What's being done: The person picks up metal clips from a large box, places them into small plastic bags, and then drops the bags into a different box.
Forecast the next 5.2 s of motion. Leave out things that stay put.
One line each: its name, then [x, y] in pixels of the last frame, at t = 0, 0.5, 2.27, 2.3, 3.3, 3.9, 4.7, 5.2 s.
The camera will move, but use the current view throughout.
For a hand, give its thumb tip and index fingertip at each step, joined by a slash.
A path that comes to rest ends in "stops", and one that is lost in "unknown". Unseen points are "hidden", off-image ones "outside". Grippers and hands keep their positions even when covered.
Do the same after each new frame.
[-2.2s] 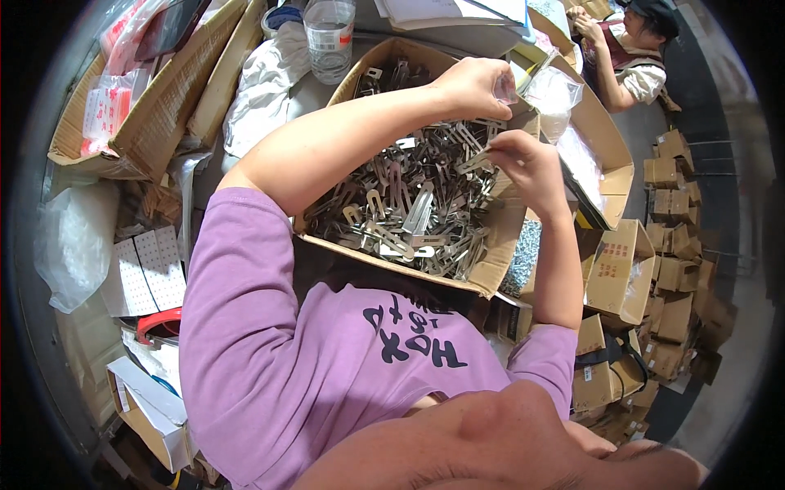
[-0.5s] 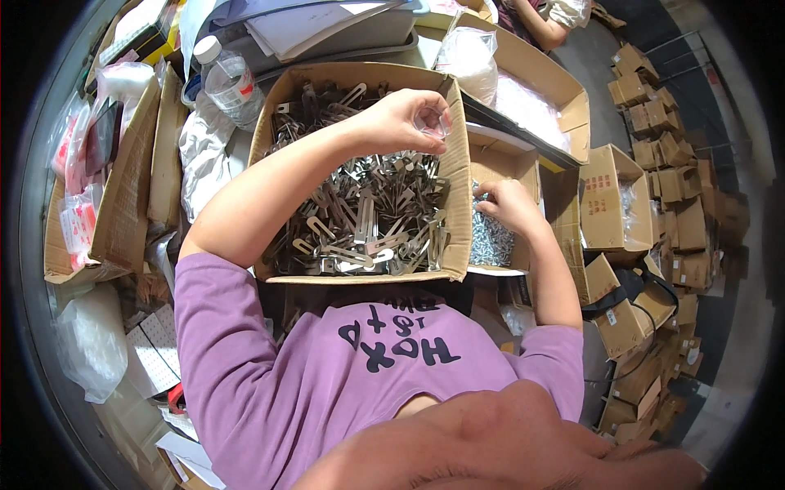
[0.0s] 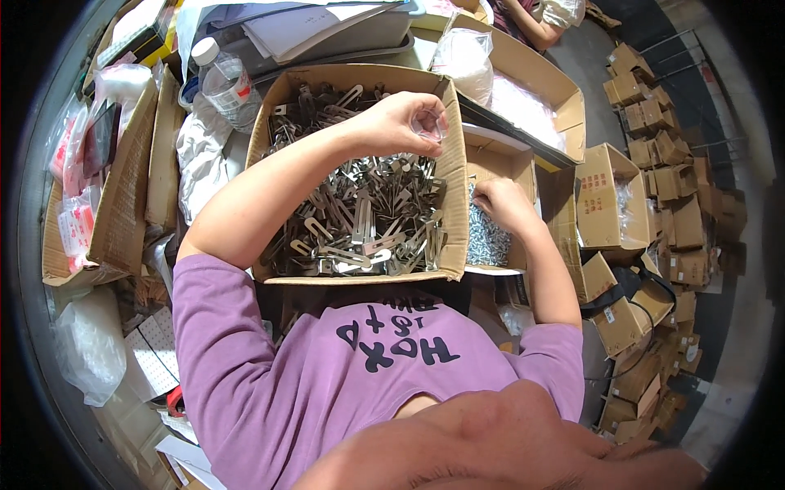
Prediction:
small clear zip bag: [426, 124] [436, 143] [434, 127] [433, 125] [453, 115] hidden hidden hidden
small clear zip bag: hidden hidden hidden hidden hidden hidden [505, 92] [459, 92]
left hand: [440, 155]/[442, 132] [439, 171]/[446, 150] [444, 157]/[457, 132] [445, 155]/[456, 131] [435, 103]/[435, 102] [435, 116]/[435, 105] [443, 125]/[440, 113] [439, 101]/[436, 105]
right hand: [477, 200]/[480, 196] [471, 148]/[472, 141] [449, 142]/[443, 130] [449, 141]/[445, 130] [486, 125]/[492, 130] [560, 127]/[563, 125] [512, 102]/[513, 99] [474, 108]/[475, 113]

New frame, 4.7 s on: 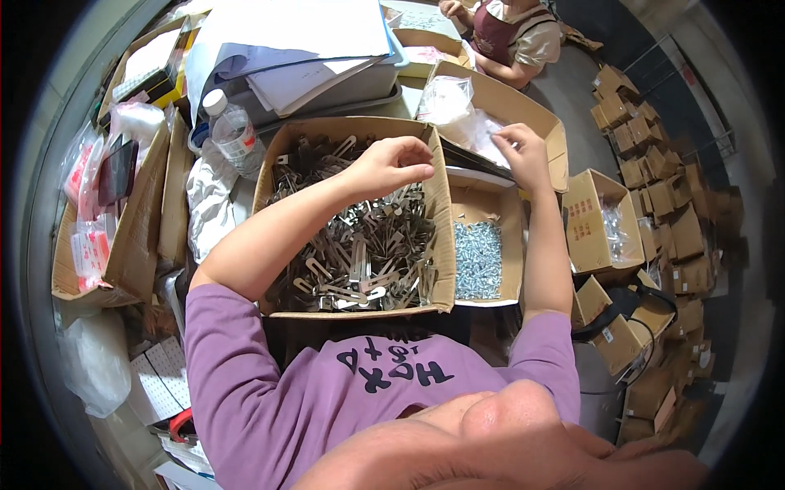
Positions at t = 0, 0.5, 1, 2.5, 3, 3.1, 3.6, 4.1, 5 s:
small clear zip bag: [488, 132] [442, 138] [411, 145] [406, 140] [408, 135] [408, 133] [401, 130] [400, 131] [409, 140]
slotted metal clips: hidden hidden hidden hidden [403, 213] [402, 194] [394, 195] [387, 195] [418, 172]
left hand: [430, 170]/[428, 158] [424, 147]/[423, 152] [404, 129]/[398, 133] [412, 164]/[405, 142] [416, 160]/[406, 130] [416, 158]/[405, 127] [413, 155]/[401, 130] [408, 153]/[399, 131] [413, 164]/[409, 140]
right hand: [495, 141]/[496, 138] [457, 151]/[458, 157] [440, 169]/[446, 174] [405, 230]/[402, 221] [414, 228]/[411, 216] [413, 210]/[408, 199] [373, 213]/[372, 207] [388, 197]/[386, 195] [438, 164]/[432, 155]

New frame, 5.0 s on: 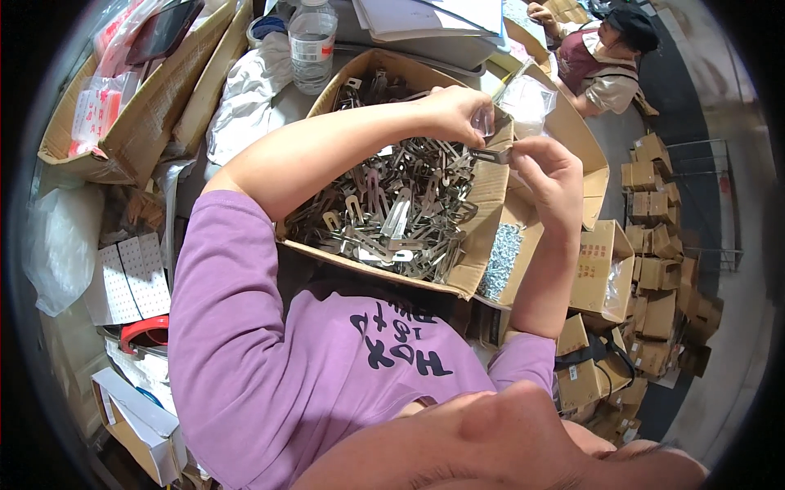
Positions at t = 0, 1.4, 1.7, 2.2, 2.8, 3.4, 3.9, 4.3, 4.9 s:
small clear zip bag: [483, 120] [486, 139] [491, 171] [488, 127] [481, 124] [479, 127] [462, 103] stops
left hand: [479, 144]/[482, 120] [494, 172]/[499, 149] [490, 198]/[497, 175] [502, 158]/[504, 134] [498, 147]/[500, 126] [499, 152]/[500, 129] [490, 111]/[486, 91] stops
right hand: [513, 157]/[511, 146] [508, 209]/[509, 205] [512, 165]/[514, 160] [520, 106]/[516, 98] [524, 100]/[521, 97] [509, 118]/[503, 104] [474, 149]/[474, 155] [468, 155]/[467, 159] [482, 145]/[483, 143]

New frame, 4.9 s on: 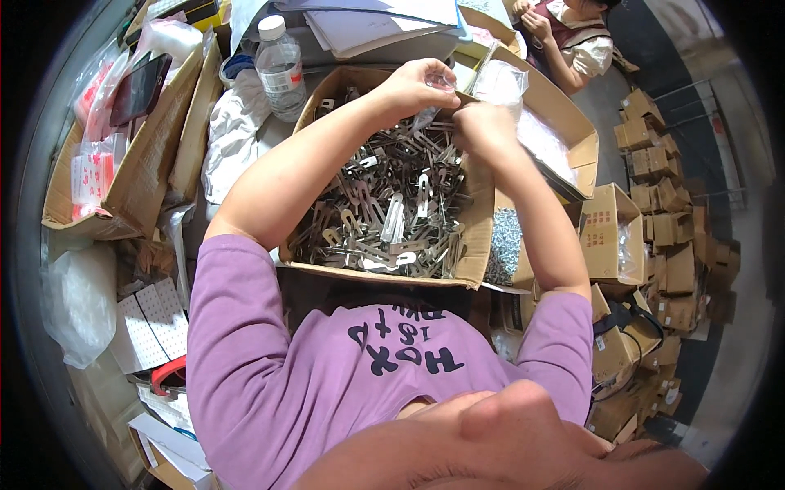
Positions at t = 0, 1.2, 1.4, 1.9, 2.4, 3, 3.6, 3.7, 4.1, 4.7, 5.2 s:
small clear zip bag: [432, 98] [448, 153] [451, 149] [454, 147] [474, 125] hidden hidden hidden hidden hidden hidden
small clear zip bag: hidden hidden hidden hidden hidden hidden hidden hidden [526, 119] [457, 123] [463, 122]
left hand: [460, 102]/[455, 84] [466, 162]/[482, 137] [470, 156]/[485, 132] [469, 125]/[462, 129] [474, 98]/[471, 105] [475, 122]/[474, 118] [468, 125]/[466, 120] [469, 131]/[466, 126] [479, 139]/[481, 115] [466, 106]/[462, 106] [463, 125]/[449, 121]
right hand: [465, 136]/[465, 134] [473, 145]/[473, 135] [476, 152]/[478, 145] [476, 137]/[477, 135] [504, 136]/[507, 141] [639, 195]/[638, 200] [540, 155]/[545, 156] [547, 141]/[550, 151] [546, 110]/[538, 112] [498, 109]/[500, 106] [490, 127]/[487, 118]

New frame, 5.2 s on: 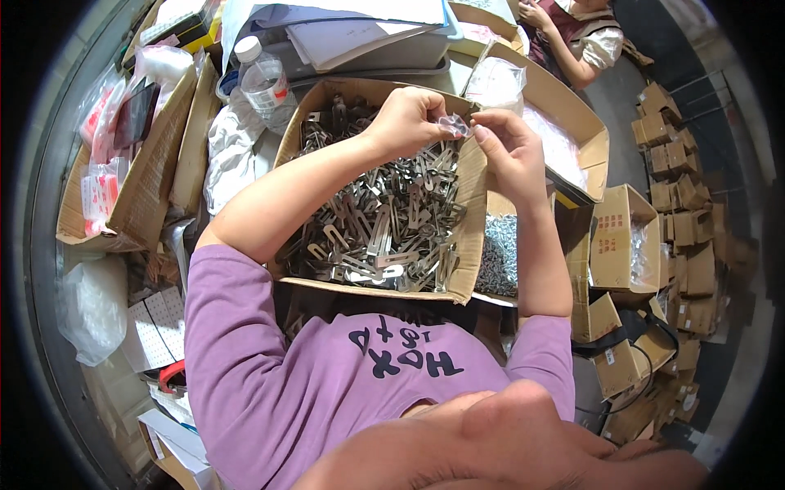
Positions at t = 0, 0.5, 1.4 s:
left hand: [453, 130]/[439, 127] [444, 139]/[449, 112] [445, 146]/[456, 111]
right hand: [478, 131]/[476, 121] [452, 157]/[446, 136] [457, 145]/[449, 117]

